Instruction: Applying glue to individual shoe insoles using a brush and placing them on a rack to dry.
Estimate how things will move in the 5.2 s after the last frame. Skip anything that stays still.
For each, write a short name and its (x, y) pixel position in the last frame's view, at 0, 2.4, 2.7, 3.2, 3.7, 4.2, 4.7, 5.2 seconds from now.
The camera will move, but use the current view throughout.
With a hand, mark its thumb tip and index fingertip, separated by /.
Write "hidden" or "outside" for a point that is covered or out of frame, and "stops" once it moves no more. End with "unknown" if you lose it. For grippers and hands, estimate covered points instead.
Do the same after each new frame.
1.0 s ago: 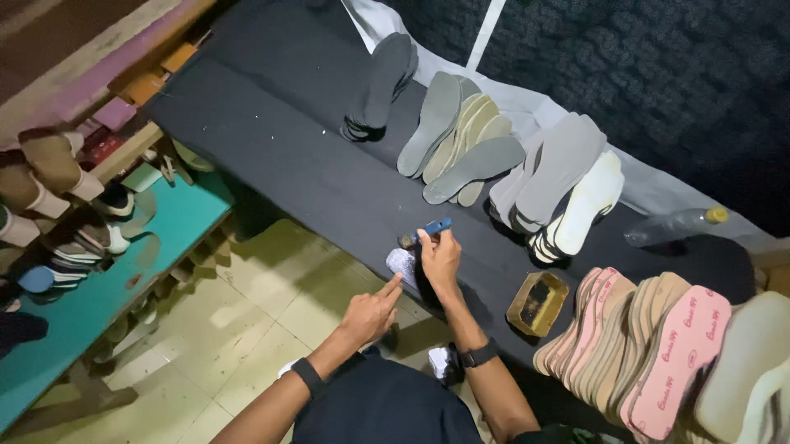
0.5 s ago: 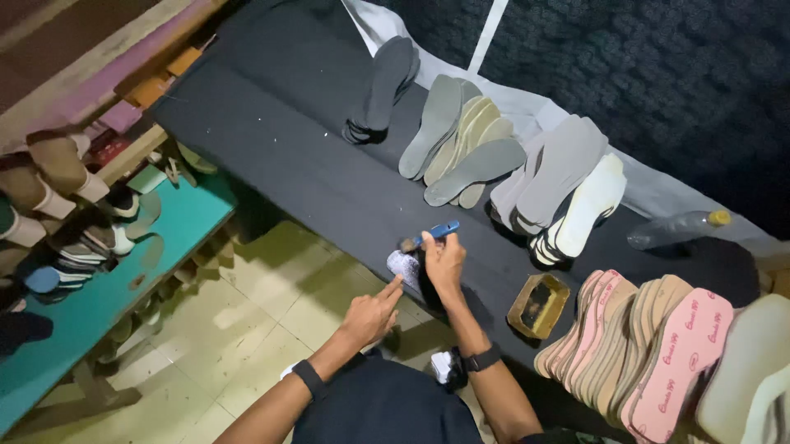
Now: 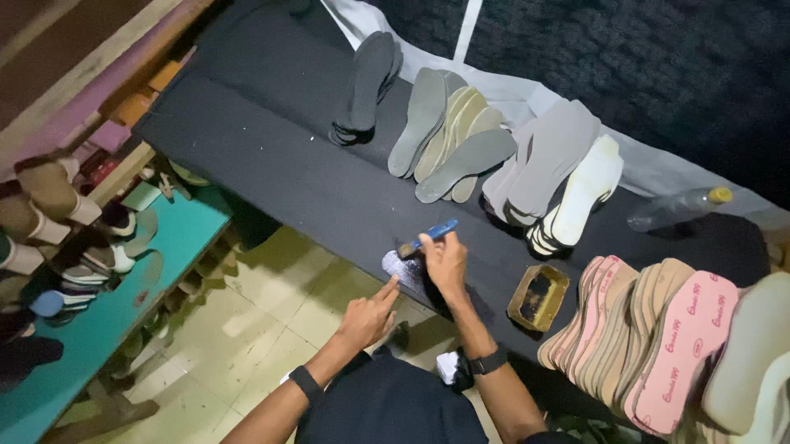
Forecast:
blue-handled glue brush: (428, 238) (553, 337) stops
black insole: (437, 294) (404, 300) (360, 433) outside outside outside outside outside
left hand: (392, 315)/(395, 289) (371, 285)/(378, 280) (327, 411)/(354, 391) outside outside outside outside outside
right hand: (423, 236)/(431, 237) (398, 386)/(393, 390) outside outside outside outside unknown

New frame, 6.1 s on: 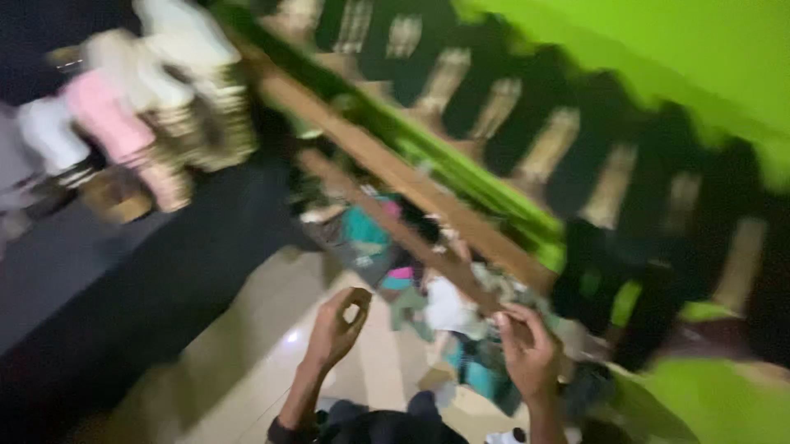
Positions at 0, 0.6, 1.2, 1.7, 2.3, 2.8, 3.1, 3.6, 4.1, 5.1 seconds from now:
blue-handled glue brush: (170, 163) (170, 163) (170, 163) (170, 163) (170, 163) (170, 163) (170, 163) (170, 163) (170, 163) (135, 162)
black insole: hidden outside outside outside outside outside outside outside (47, 278) (50, 281)
left hand: (364, 305)/(365, 296) outside outside outside outside outside outside outside outside outside
right hand: (500, 314)/(504, 303) (135, 361)/(135, 350) outside outside outside outside outside outside (76, 245)/(76, 222) (43, 150)/(64, 140)

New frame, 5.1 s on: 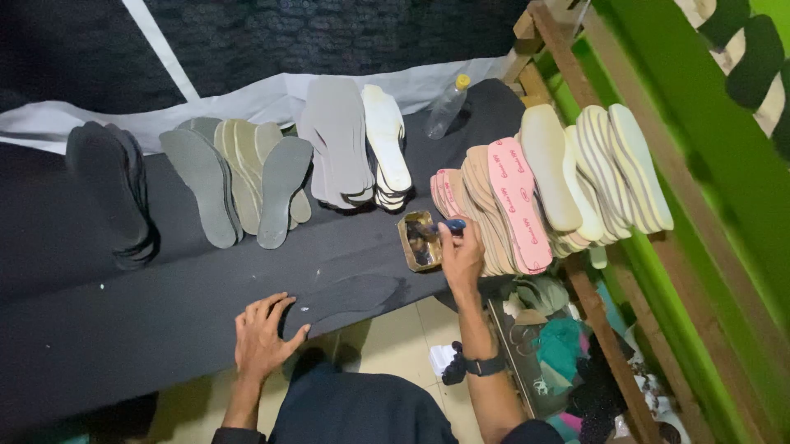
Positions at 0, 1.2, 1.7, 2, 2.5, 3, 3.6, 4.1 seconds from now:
blue-handled glue brush: (444, 227) (446, 243) (359, 278) (397, 265) (373, 273) (354, 273) (355, 275) (378, 265)
right hand: (439, 226)/(451, 219) (437, 244)/(448, 235) (351, 279)/(356, 268) (382, 268)/(391, 258) (363, 275)/(371, 266) (348, 273)/(356, 263) (352, 272)/(361, 262) (372, 266)/(380, 259)

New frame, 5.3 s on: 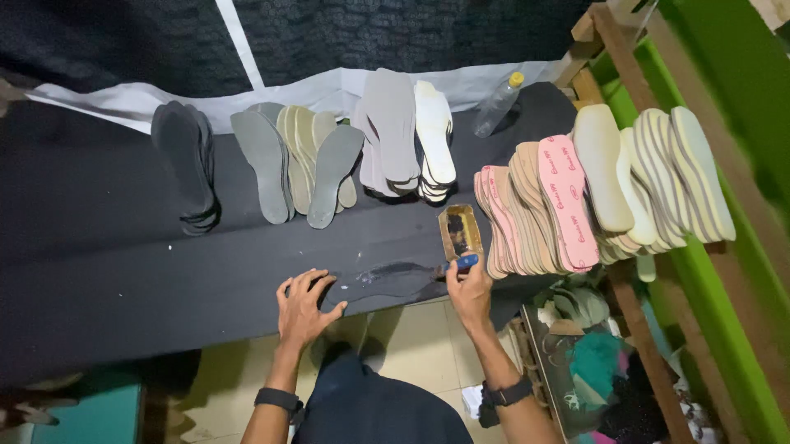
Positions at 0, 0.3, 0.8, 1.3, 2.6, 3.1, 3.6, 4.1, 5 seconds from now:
blue-handled glue brush: (456, 265) (420, 263) (435, 266) (461, 270) (433, 276) (413, 273) (387, 289) (468, 238) (454, 231)
black insole: (381, 282) (382, 283) (383, 284) (383, 284) (362, 285) (351, 288) (351, 296) (358, 296) (362, 296)
left hand: (345, 307)/(331, 280) (344, 307)/(332, 280) (347, 308)/(334, 282) (345, 308)/(333, 282) (326, 308)/(314, 282) (321, 312)/(309, 286) (319, 318)/(307, 292) (324, 322)/(312, 296) (328, 319)/(315, 293)
right hand: (450, 261)/(461, 256) (422, 259)/(432, 252) (437, 262)/(446, 257) (457, 264)/(468, 262) (426, 270)/(437, 268) (411, 270)/(424, 268) (387, 282)/(398, 276) (468, 234)/(482, 231) (452, 226)/(470, 217)

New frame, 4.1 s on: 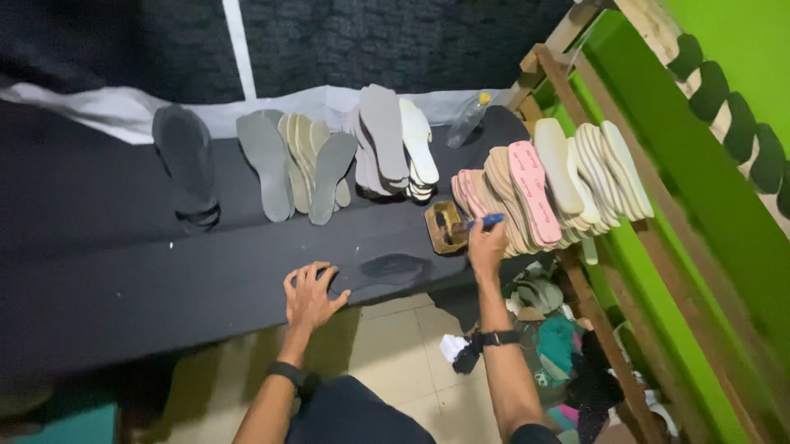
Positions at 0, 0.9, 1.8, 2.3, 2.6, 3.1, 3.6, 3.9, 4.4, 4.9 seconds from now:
blue-handled glue brush: (478, 223) (469, 216) (452, 234) (429, 266) (393, 271) (414, 269) (444, 265) (418, 272) (417, 273) (428, 271)
right hand: (479, 220)/(490, 218) (468, 211)/(483, 204) (448, 232)/(457, 228) (423, 265)/(430, 261) (397, 268)/(404, 264) (417, 265)/(425, 261) (440, 262)/(450, 259) (420, 267)/(429, 263) (421, 269)/(429, 264) (434, 268)/(442, 263)

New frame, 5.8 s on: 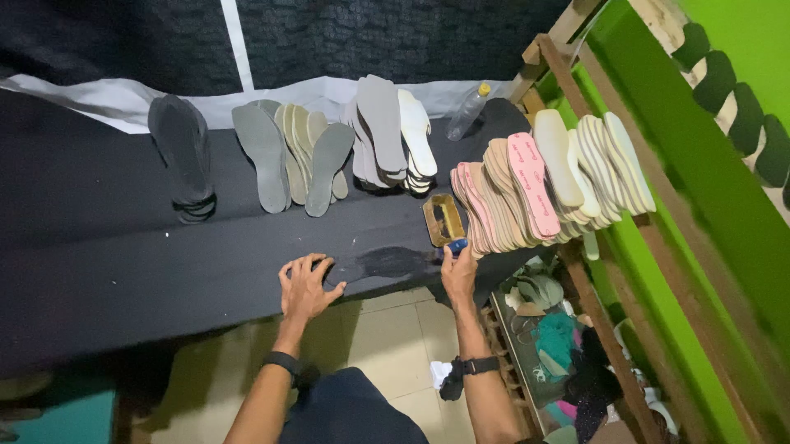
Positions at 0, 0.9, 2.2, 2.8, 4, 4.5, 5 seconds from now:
blue-handled glue brush: (449, 249) (446, 250) (437, 250) (442, 258) (400, 263) (384, 264) (367, 262)
right hand: (446, 248)/(456, 245) (443, 246)/(455, 245) (435, 246)/(446, 242) (442, 253)/(450, 253) (398, 259)/(406, 255) (383, 260)/(391, 254) (371, 259)/(380, 251)

